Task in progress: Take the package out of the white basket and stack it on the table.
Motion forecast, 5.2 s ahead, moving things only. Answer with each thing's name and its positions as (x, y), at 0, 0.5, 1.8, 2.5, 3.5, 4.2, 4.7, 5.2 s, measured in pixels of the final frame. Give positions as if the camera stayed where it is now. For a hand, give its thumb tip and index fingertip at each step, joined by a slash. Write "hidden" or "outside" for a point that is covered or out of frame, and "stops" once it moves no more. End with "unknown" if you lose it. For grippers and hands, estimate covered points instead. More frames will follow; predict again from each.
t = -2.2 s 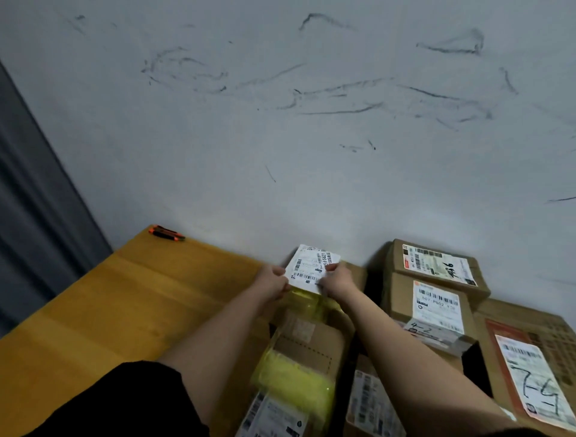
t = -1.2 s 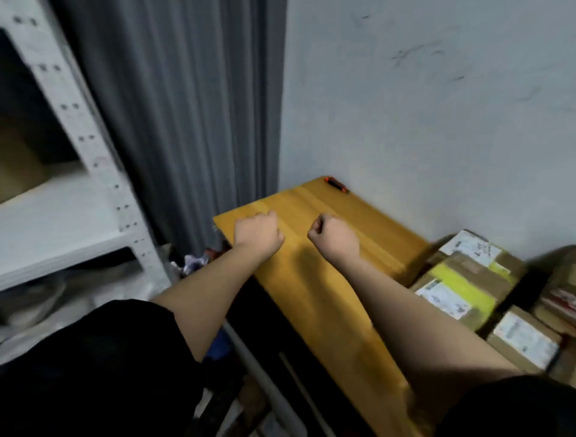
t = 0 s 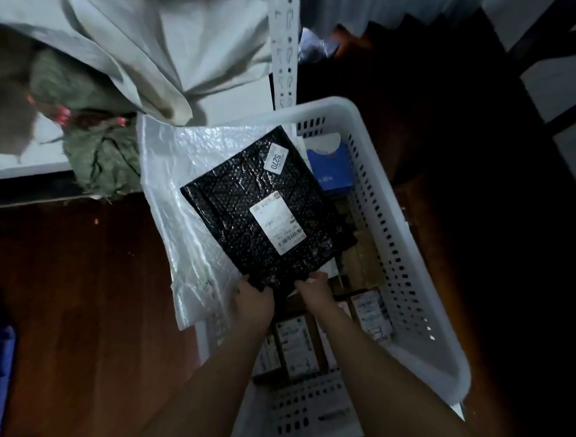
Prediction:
black bubble mailer: (268, 216) (277, 221) hidden outside outside stops
white padded mailer with yellowish label: (180, 207) (180, 207) (180, 207) (180, 207) (180, 207) (244, 221) (252, 237) (372, 166)
left hand: (266, 287)/(248, 278) (255, 263)/(234, 265) unknown
right hand: (295, 281)/(303, 278) (298, 288)/(298, 291) unknown

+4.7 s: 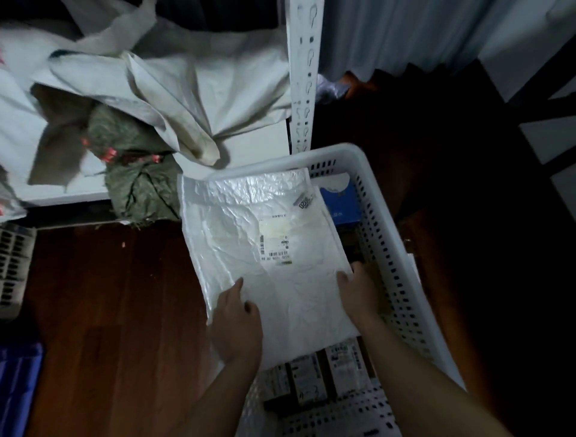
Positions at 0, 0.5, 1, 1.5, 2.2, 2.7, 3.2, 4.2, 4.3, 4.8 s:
white padded mailer with yellowish label: (270, 266) (348, 254) hidden outside outside outside stops
white padded mailer marked 5914: hidden hidden hidden hidden hidden (271, 256) (271, 256) (272, 248) (272, 251) (259, 304)
left hand: (244, 299)/(237, 274) (139, 384)/(188, 236) unknown
right hand: (340, 270)/(345, 271) outside unknown

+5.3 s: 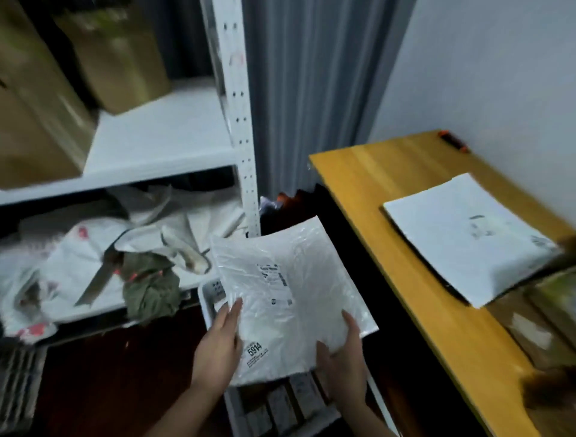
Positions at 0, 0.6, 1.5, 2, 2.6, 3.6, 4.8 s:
white padded mailer marked 5914: (288, 297) (444, 196) (485, 217) (476, 217) (493, 214) hidden hidden
small pink box with white label: (306, 385) (306, 385) (306, 385) (306, 385) (306, 385) (306, 385) (302, 358)
left hand: (239, 337)/(240, 295) (382, 183)/(427, 149) (440, 187)/(475, 171) (443, 253)/(431, 233) (394, 212)/(383, 216) (295, 390)/(291, 384) (298, 369)/(290, 359)
right hand: (321, 339)/(343, 309) (425, 273)/(453, 246) (450, 254)/(469, 255) (453, 282)/(465, 255) (441, 246)/(446, 240) (316, 381)/(323, 376) (306, 368)/(308, 364)

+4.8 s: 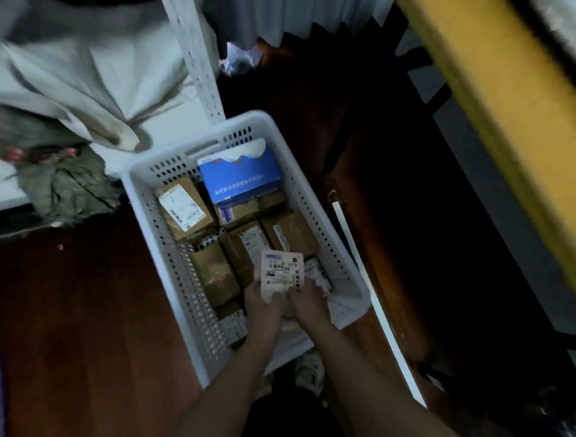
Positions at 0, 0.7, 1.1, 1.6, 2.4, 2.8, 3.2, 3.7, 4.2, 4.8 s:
small pink box with white label: (282, 274) hidden hidden outside hidden hidden hidden hidden hidden hidden
small cardboard box marked 4-3: (263, 307) (263, 307) (263, 307) (263, 307) (263, 307) (263, 307) (263, 307) (264, 307) (261, 300) (316, 187)

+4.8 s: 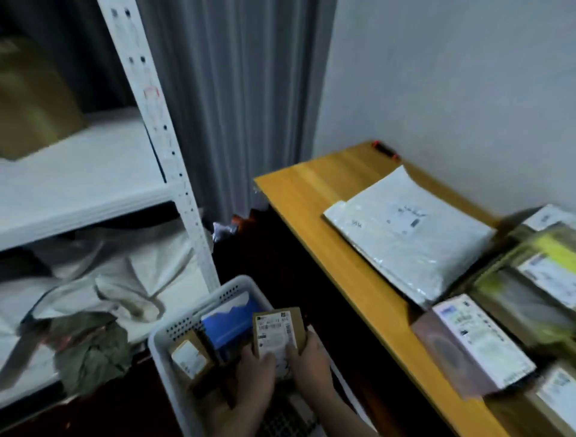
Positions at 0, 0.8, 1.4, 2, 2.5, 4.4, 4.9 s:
small cardboard box marked 4-3: (278, 338) outside outside outside outside hidden hidden
left hand: (269, 352)/(259, 342) outside/(538, 274) outside outside outside outside outside
right hand: (290, 335)/(306, 327) outside outside outside outside outside (251, 426)/(250, 422)

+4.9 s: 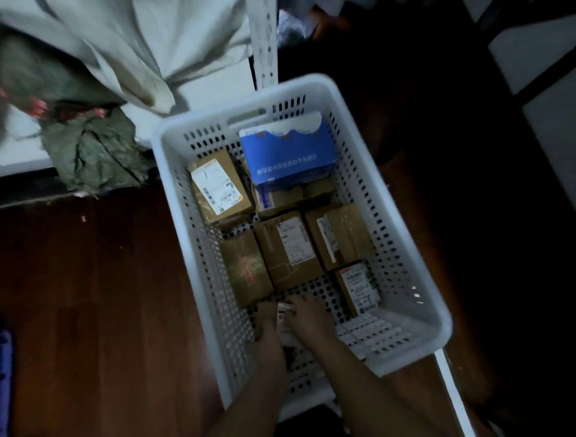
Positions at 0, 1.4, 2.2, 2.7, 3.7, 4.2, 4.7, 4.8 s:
small taped cardboard box: (340, 234) (340, 234) (340, 234) (340, 234) (340, 234) (337, 226) (352, 209) (386, 181)

